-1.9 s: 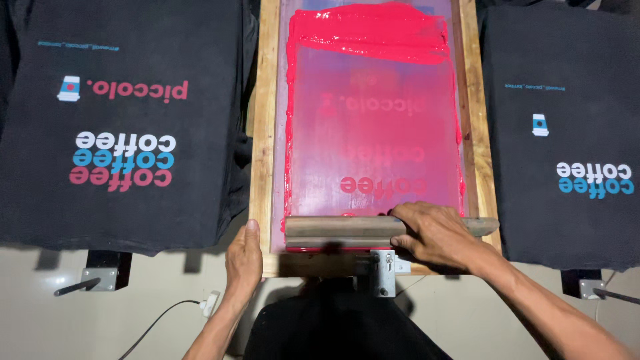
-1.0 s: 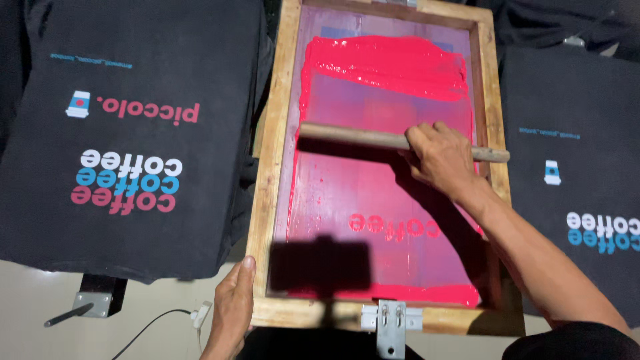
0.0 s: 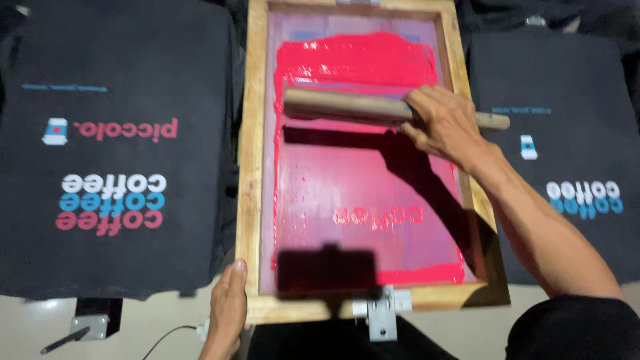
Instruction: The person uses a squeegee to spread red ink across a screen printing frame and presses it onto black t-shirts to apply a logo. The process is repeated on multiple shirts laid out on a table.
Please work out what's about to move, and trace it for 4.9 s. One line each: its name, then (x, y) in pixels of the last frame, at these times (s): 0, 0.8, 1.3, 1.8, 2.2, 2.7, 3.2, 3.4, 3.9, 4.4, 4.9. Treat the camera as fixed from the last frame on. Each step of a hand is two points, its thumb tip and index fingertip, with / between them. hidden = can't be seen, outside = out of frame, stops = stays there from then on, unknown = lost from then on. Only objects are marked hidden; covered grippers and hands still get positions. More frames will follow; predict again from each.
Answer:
wooden squeegee: (394, 110) (381, 293) (379, 278) (379, 285) (391, 272) (386, 295) (385, 297) (380, 287) (377, 278) (368, 292) (375, 292)
left hand: (237, 262)/(254, 272) (239, 260)/(256, 269) (241, 258)/(256, 272) (240, 258)/(255, 274) (243, 259)/(259, 274) (244, 260)/(260, 273) (243, 261)/(260, 273) (244, 259)/(260, 272) (240, 255)/(253, 270) (243, 253)/(248, 270) (247, 248)/(249, 263)
right hand: (404, 127)/(414, 114) (407, 303)/(391, 293) (493, 229)/(501, 223) (419, 311)/(402, 280) (423, 285)/(412, 265) (419, 309)/(405, 284) (399, 323)/(401, 284) (453, 282)/(460, 249) (498, 215)/(485, 245) (502, 228)/(503, 257) (497, 227)/(501, 256)

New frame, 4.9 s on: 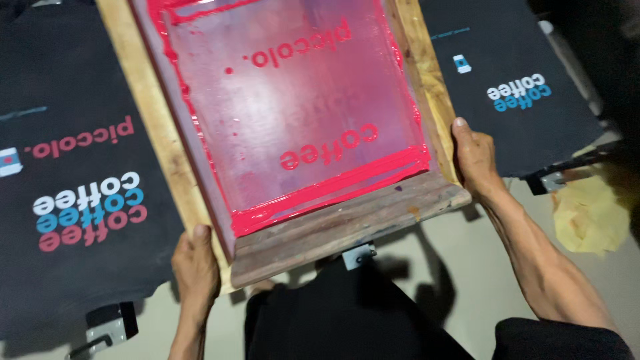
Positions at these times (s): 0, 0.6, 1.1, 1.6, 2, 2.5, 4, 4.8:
wooden squeegee: (348, 230) (352, 222) (345, 225) (344, 220) (345, 218) (345, 219) outside outside
wooden screen printing frame: (290, 85) (289, 69) (285, 78) (291, 79) (296, 80) (292, 77) (299, 88) (299, 88)
left hand: (198, 229)/(211, 243) (202, 226)/(215, 242) (198, 228)/(213, 239) (198, 224)/(213, 244) (199, 222)/(212, 245) (200, 224)/(202, 242) (191, 28)/(189, 2) (194, 39)/(186, 22)
right hand: (459, 122)/(470, 151) (462, 121)/(471, 151) (454, 124)/(461, 153) (455, 121)/(452, 157) (452, 121)/(446, 156) (450, 126)/(445, 145) outside outside

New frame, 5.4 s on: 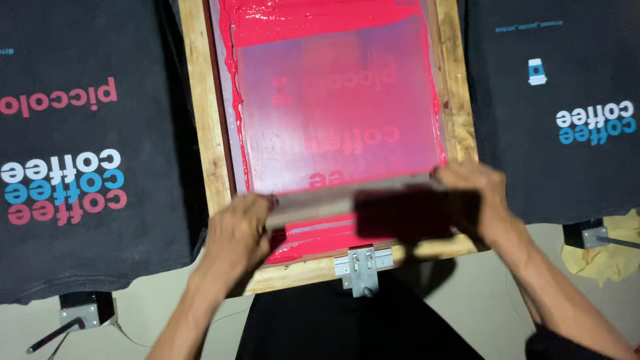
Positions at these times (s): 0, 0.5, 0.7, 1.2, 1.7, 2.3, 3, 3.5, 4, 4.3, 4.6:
wooden squeegee: (357, 201) (347, 111) (339, 7) (340, 49) (365, 225) (334, 3) (359, 206) (348, 79) (338, 18) (353, 135) (366, 227)
left hand: (267, 228)/(264, 220) (251, 135)/(254, 126) (246, 35)/(244, 19) (255, 74)/(250, 57) (275, 251)/(274, 234) (249, 34)/(249, 12) (265, 231)/(271, 215) (258, 103)/(254, 92) (253, 44)/(249, 24) (267, 157)/(261, 148) (278, 248)/(281, 233)
right hand: (428, 198)/(442, 181) (422, 114)/(435, 98) (413, 22)/(428, 1) (406, 55)/(425, 37) (442, 226)/(448, 201) (408, 17)/outside (441, 207)/(444, 177) (427, 85)/(436, 65) (407, 25)/(420, 5) (430, 139)/(439, 121) (437, 222)/(450, 214)

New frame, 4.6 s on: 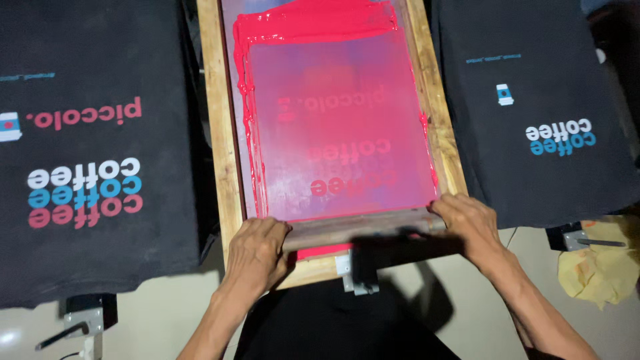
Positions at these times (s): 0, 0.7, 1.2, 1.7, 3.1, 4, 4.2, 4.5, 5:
wooden squeegee: (363, 228) (374, 211) (374, 236) (357, 142) (365, 200) (363, 254) (364, 249) (362, 249) (364, 255)
wooden screen printing frame: (333, 115) (338, 112) (337, 112) (336, 116) (332, 110) (332, 113) (330, 115) (330, 118) (340, 77)
left hand: (282, 248)/(284, 233) (228, 244)/(240, 263) (222, 245)/(240, 264) (219, 246)/(242, 260) (220, 243)/(229, 270) (221, 243)/(238, 263) (221, 243)/(233, 268) (222, 243)/(240, 256) (214, 245)/(227, 260)
right hand: (428, 224)/(439, 215) (381, 221)/(389, 207) (386, 246)/(385, 233) (366, 150)/(368, 139) (378, 194)/(377, 187) (376, 277)/(379, 239) (456, 189)/(465, 174) (469, 166)/(453, 190) (504, 155)/(496, 190)

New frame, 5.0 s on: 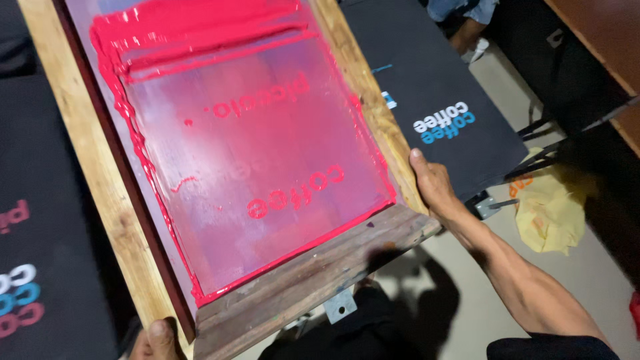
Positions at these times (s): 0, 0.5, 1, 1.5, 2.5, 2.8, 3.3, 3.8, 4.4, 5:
wooden squeegee: (315, 285) (329, 265) (324, 265) (321, 262) (316, 261) (319, 262) (316, 259) (248, 99) (227, 62) (230, 72)
wooden screen printing frame: (250, 125) (260, 126) (254, 132) (253, 125) (254, 143) (253, 139) stops
left hand: (155, 327)/(178, 338) (181, 306)/(198, 312) (172, 309)/(189, 324) (174, 304)/(190, 317) (175, 303)/(197, 316) (167, 311)/(179, 320) (228, 316)/(232, 291) (167, 137)/(169, 120) (153, 96)/(152, 80) (157, 114)/(148, 102)
right hand: (414, 153)/(419, 185) (419, 132)/(431, 162) (409, 142)/(418, 172) (408, 147)/(415, 178) (399, 155)/(410, 185) (407, 155)/(409, 174) (392, 238)/(381, 219) (318, 87)/(313, 71) (288, 51)/(287, 37) (288, 67)/(298, 47)

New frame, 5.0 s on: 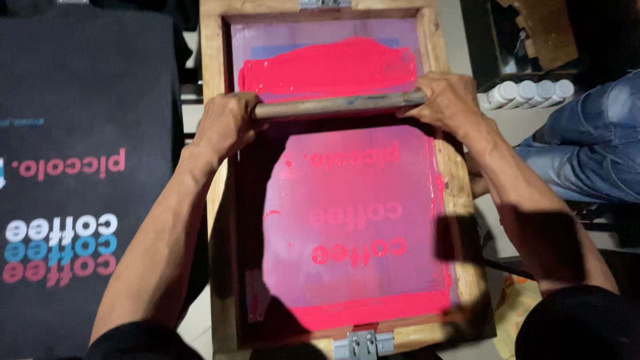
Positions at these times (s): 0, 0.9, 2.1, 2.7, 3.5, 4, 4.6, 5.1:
wooden squeegee: (338, 104) (359, 324) (347, 209) (352, 219) (349, 187) (355, 288) (342, 113) (357, 261)
left hand: (256, 126)/(253, 113) outside/(268, 343) (255, 235)/(253, 221) (254, 248)/(254, 234) (259, 213)/(258, 199) (262, 314)/(256, 304) (255, 134)/(257, 118) (262, 294)/(260, 281)
right hand: (399, 113)/(417, 95) (445, 308)/(443, 301) (421, 213)/(436, 201) (424, 227)/(439, 212) (421, 192)/(436, 180) (435, 296)/(445, 278) (404, 122)/(421, 109) (434, 245)/(441, 238)

